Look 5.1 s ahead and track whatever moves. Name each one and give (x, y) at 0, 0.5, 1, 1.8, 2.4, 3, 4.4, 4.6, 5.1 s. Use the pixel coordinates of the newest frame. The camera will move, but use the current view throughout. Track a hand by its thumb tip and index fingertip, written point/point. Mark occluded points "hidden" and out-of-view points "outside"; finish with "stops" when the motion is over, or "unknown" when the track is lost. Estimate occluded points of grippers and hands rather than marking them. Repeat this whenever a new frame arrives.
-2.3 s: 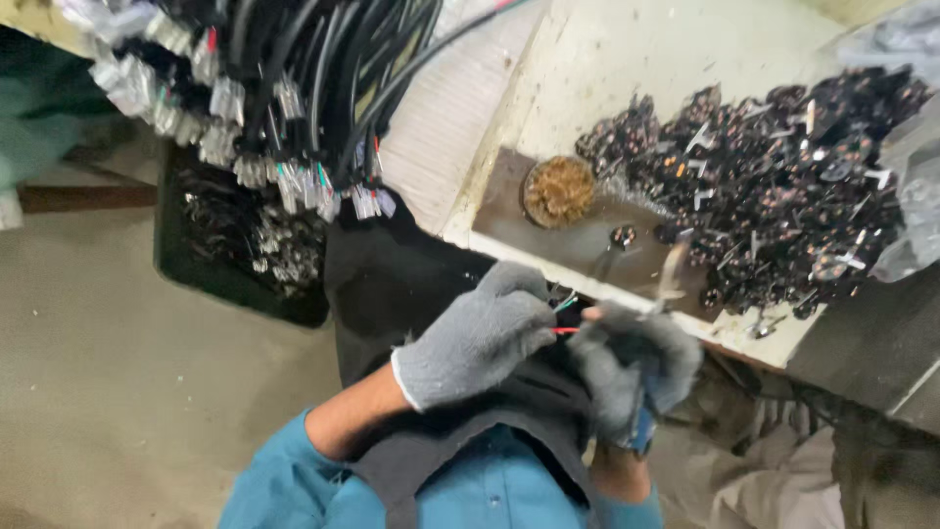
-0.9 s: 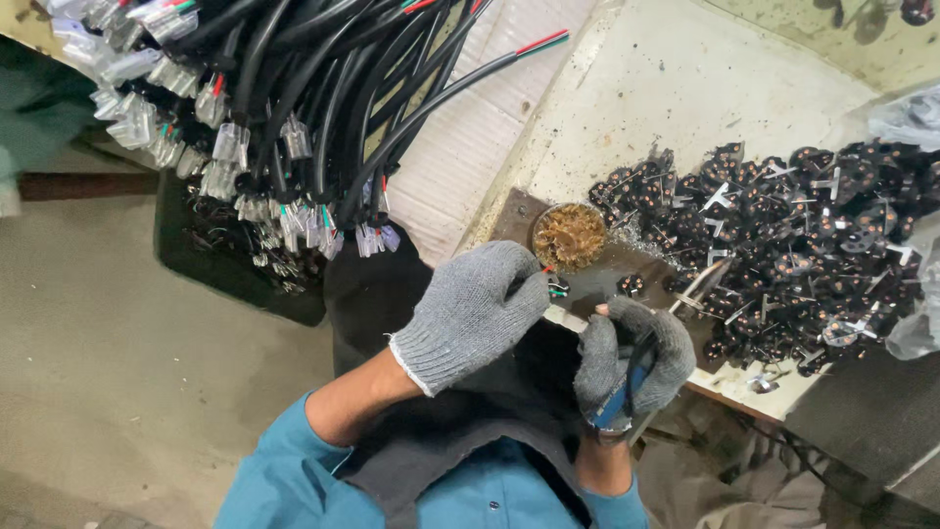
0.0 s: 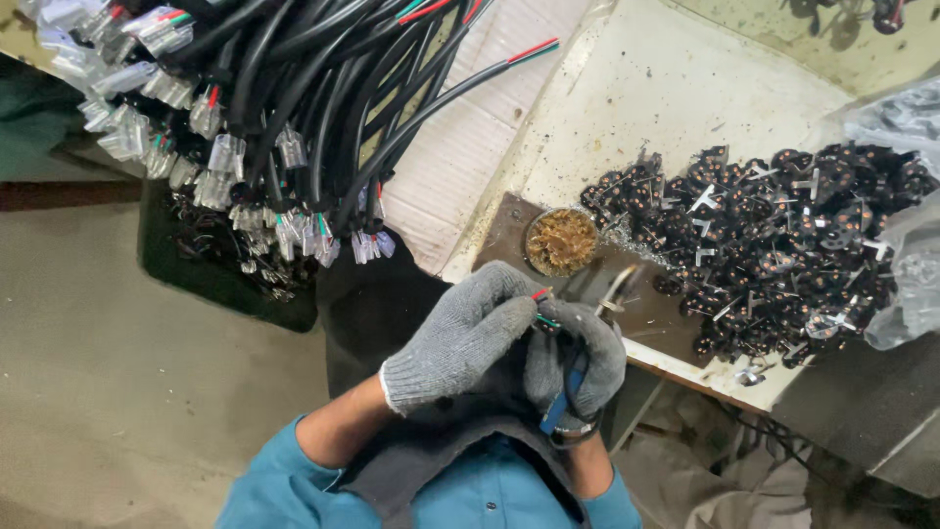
blue-handled soldering iron: (579, 357) (574, 352) (575, 350) (605, 387) (597, 391) (605, 382) (591, 383) (606, 379) (611, 377)
black cable with red and green wires and clear plug: (485, 320) (490, 329) (472, 327) (469, 333) (473, 326) stops
left hand: (530, 308)/(540, 301) (532, 316)/(541, 300) (545, 323)/(526, 301) (539, 322)/(526, 302) (541, 329)/(531, 306) (543, 323)/(529, 305) stops
right hand: (544, 325)/(567, 316) (535, 315)/(581, 302) (554, 313)/(569, 307) (590, 372)/(593, 346) (573, 368)/(579, 347) (586, 367)/(585, 344) (580, 363)/(583, 345) (588, 368)/(588, 338) (595, 360)/(588, 336)

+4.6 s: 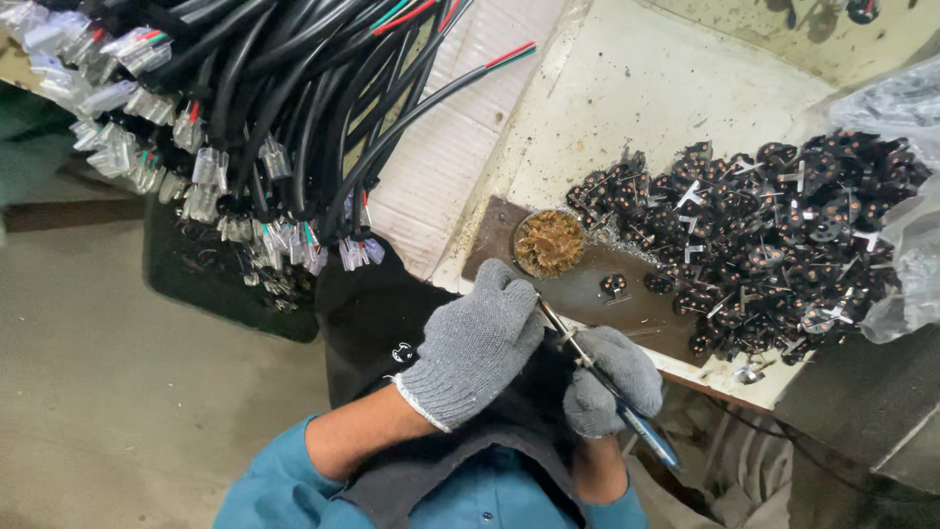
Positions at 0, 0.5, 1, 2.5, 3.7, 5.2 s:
blue-handled soldering iron: (602, 379) (608, 376) (769, 479) (608, 360) (596, 360) (599, 351)
black cable with red and green wires and clear plug: (470, 326) (469, 328) (468, 328) (438, 328) (435, 329) hidden
small round black contact disc: (614, 285) (614, 285) (614, 285) (550, 304) (552, 293) (552, 293)
small round black contact disc: (656, 282) (656, 282) (656, 282) hidden (584, 312) hidden
left hand: (539, 322)/(529, 301) (539, 319)/(526, 302) (537, 316)/(523, 299) (513, 309)/(493, 299) (509, 306)/(492, 303) outside
right hand: (583, 367)/(583, 338) (590, 359)/(584, 335) (708, 392)/(733, 381) (562, 308)/(610, 295) (561, 310)/(609, 301) (588, 301)/(615, 288)

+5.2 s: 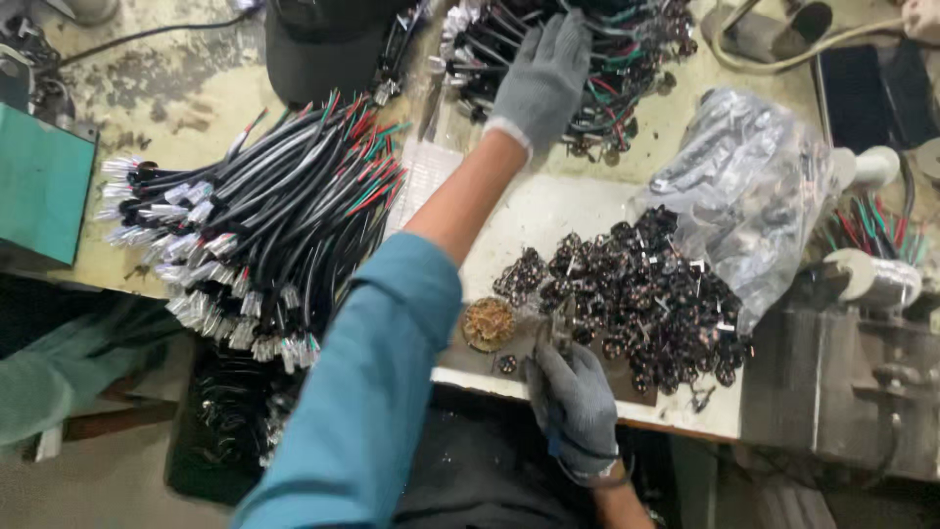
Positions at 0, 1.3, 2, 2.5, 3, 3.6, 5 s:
blue-handled soldering iron: (552, 400) (622, 442) (595, 407) (571, 402) (595, 408) (554, 420) (582, 432)
black cable with red and green wires and clear plug: hidden (443, 466) (509, 416) (499, 414) (505, 430) (453, 446) (461, 436)
left hand: (613, 47)/outside (468, 434)/(476, 429) (564, 109)/(556, 110) (575, 30)/(598, 0) (558, 417)/(543, 376) (489, 436)/(489, 431) (490, 410)/(488, 405)
right hand: (534, 362)/(545, 343) (536, 438)/(565, 394) (557, 377)/(564, 367) (534, 379)/(537, 371) (553, 397)/(567, 372) (512, 430)/(539, 384) (537, 414)/(579, 388)

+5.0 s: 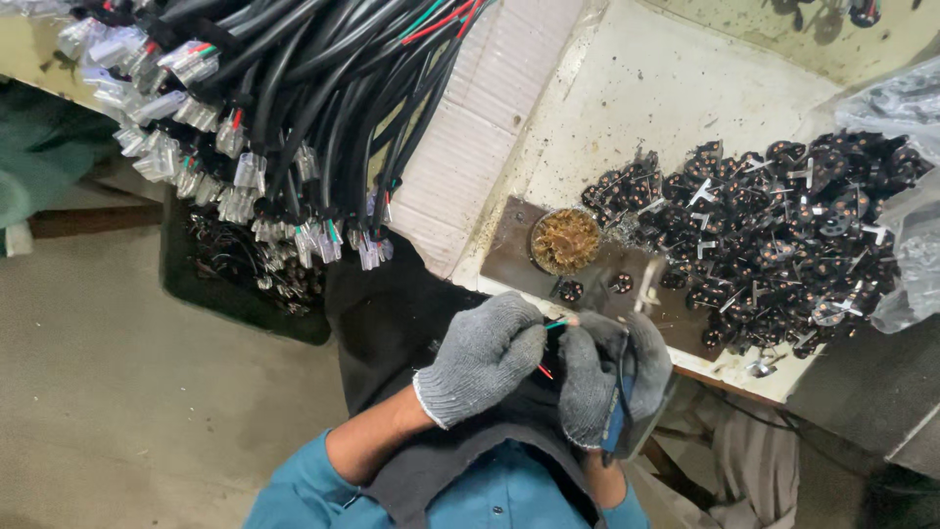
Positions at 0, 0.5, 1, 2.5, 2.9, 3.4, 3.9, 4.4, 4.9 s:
blue-handled soldering iron: (626, 367) (601, 340) (635, 392) (628, 389) (608, 400) (613, 391) (635, 364) (721, 374) (658, 374)
black cable with red and green wires and clear plug: (492, 344) (468, 303) (460, 320) (458, 306) stops
left hand: (536, 332)/(534, 325) (542, 281)/(530, 275) (552, 319)/(541, 303) (559, 325)/(542, 310) (565, 325)/(546, 311) (561, 322)/(542, 311) (560, 312)/(540, 307) (565, 304)/(543, 302) (551, 313)/(538, 308)
right hand: (578, 334)/(636, 320) (586, 308)/(596, 294) (622, 383)/(625, 356) (608, 371)/(612, 348) (591, 369)/(597, 362) (596, 367)/(596, 350) (620, 366)/(610, 345) (676, 366)/(667, 329) (689, 372)/(636, 352)

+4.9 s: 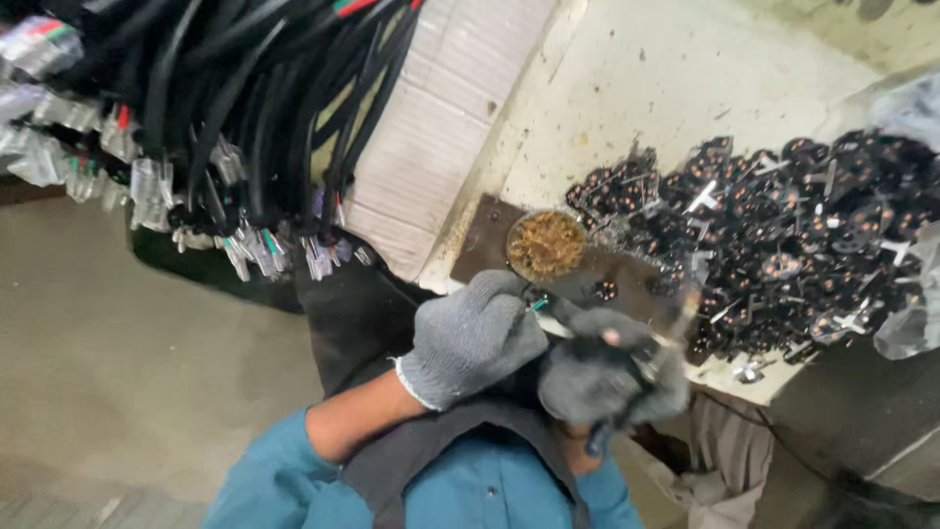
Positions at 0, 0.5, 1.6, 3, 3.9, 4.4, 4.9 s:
blue-handled soldering iron: (640, 379) (604, 377) (604, 374) (638, 348) (552, 347) (565, 357) (593, 396)
black cable with red and green wires and clear plug: (429, 304) (426, 303) (464, 354) (434, 298) (456, 315) (457, 323) (462, 327)
small round black contact disc: (536, 298) (537, 302) (540, 334) (526, 291) (530, 301) stops
left hand: (530, 314)/(515, 311) (537, 319)/(517, 312) (521, 377)/(518, 368) (514, 285)/(496, 280) (509, 309)/(514, 297) (528, 320)/(509, 304) (539, 318)/(511, 310)
right hand: (672, 379)/(618, 355) (574, 336)/(563, 315) (549, 364)/(611, 348) (589, 310)/(637, 315) (528, 311)/(548, 303) (553, 319)/(564, 310) (575, 377)/(580, 350)

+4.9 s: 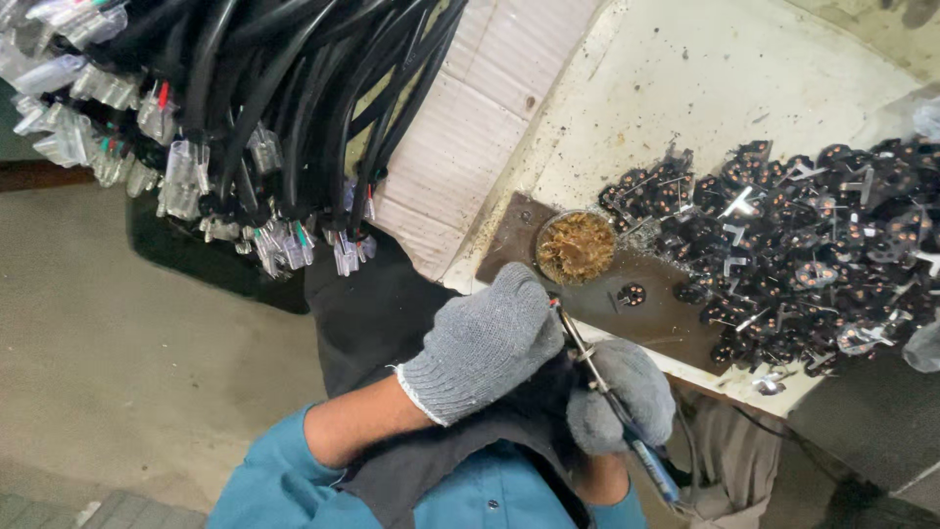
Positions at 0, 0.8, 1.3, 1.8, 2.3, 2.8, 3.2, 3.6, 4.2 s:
blue-handled soldering iron: (614, 403) (609, 403) (625, 402) (599, 403) (612, 396) (758, 467) (660, 384) (646, 360) (681, 352)
black cable with red and green wires and clear plug: (482, 329) (480, 327) (488, 332) (485, 329) (486, 328) (485, 322) (487, 316) (465, 314) (465, 316)
small round black contact disc: (554, 301) (552, 301) (559, 305) (555, 303) (553, 299) (556, 293) (559, 293) (534, 285) (536, 287)
small round black contact disc: (632, 294) (632, 294) (632, 294) (632, 294) (632, 294) (632, 294) (632, 294) (589, 298) (585, 295)
left hand: (561, 322)/(533, 313) (556, 323)/(535, 307) (563, 327)/(538, 317) (561, 323)/(540, 308) (559, 329)/(537, 311) (561, 320)/(543, 301) (561, 314)/(544, 300) (534, 306)/(519, 293) (539, 311)/(521, 299)
right hand: (597, 383)/(599, 355) (593, 374)/(593, 355) (598, 379)/(597, 354) (584, 392)/(589, 360) (594, 374)/(596, 350) (711, 362)/(729, 362) (659, 340)/(696, 321) (598, 308)/(652, 296) (679, 310)/(705, 298)

